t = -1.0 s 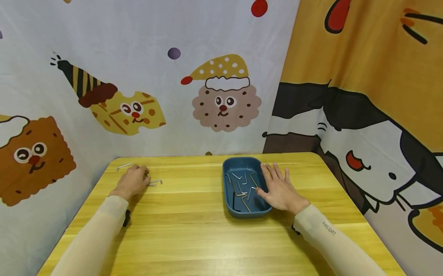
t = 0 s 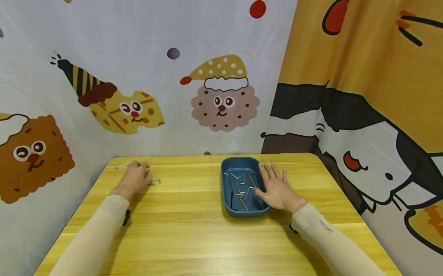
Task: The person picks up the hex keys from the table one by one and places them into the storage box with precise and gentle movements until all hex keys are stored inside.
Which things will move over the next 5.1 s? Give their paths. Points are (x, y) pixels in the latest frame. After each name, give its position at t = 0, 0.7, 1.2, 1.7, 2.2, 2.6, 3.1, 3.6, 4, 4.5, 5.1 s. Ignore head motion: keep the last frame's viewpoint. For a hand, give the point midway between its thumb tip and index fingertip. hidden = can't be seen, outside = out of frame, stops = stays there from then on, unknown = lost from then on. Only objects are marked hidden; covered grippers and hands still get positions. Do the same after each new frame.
long silver hex key: hidden (162, 170) (174, 170) (186, 171) (198, 173) (204, 173) (216, 175) hidden hidden hidden hidden
left hand: (149, 172) (163, 169) (176, 168) (188, 170) (200, 171) (208, 173) (219, 174) (229, 177) (237, 182) (246, 191) (257, 193)

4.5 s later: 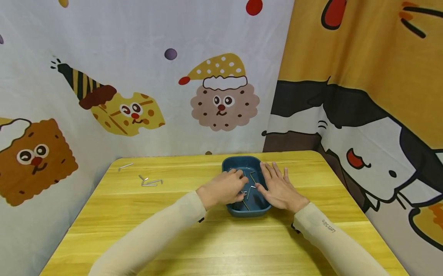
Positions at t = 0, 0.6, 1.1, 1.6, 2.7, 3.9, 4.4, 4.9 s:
left hand: (247, 190) (258, 192) (263, 193) (259, 193) (231, 182) (173, 183) (161, 189) (161, 189)

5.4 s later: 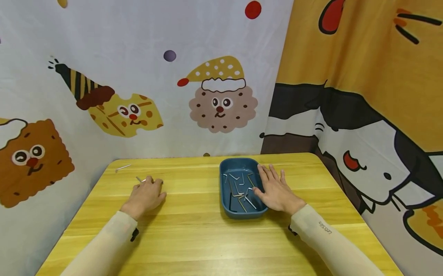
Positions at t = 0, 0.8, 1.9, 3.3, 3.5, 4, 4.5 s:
silver hex key: hidden (163, 185) (165, 185) (183, 182) (189, 184) (200, 180) (208, 180)
left hand: (163, 188) (163, 187) (165, 186) (182, 184) (188, 184) (201, 181) (209, 180)

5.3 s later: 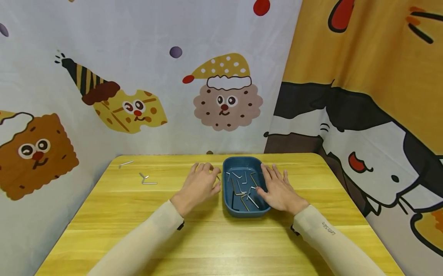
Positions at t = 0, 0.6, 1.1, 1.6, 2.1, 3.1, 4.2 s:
silver hex key: (218, 178) hidden hidden hidden (233, 188) stops
left hand: (220, 178) (231, 181) (234, 183) (235, 187) (231, 179) (168, 179) (153, 181)

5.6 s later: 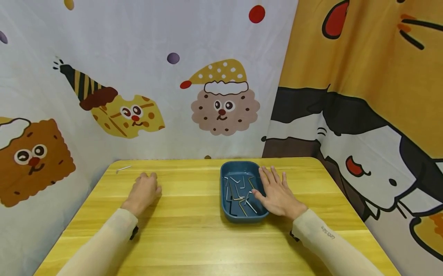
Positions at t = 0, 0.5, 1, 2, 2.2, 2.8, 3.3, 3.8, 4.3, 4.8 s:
left hand: (156, 186) (174, 182) (187, 183) (216, 179) (222, 179) (238, 180) (244, 174) (248, 172) (237, 168) (205, 164)

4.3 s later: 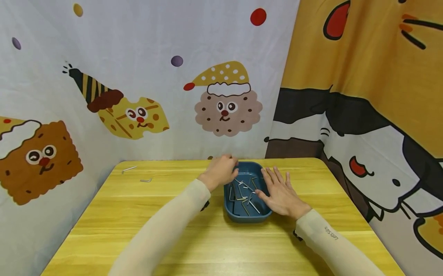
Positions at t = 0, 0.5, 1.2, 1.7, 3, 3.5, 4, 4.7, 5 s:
left hand: (239, 168) (208, 164) (173, 171) (153, 179) (152, 182) (151, 180) (154, 181) (173, 179) (183, 179)

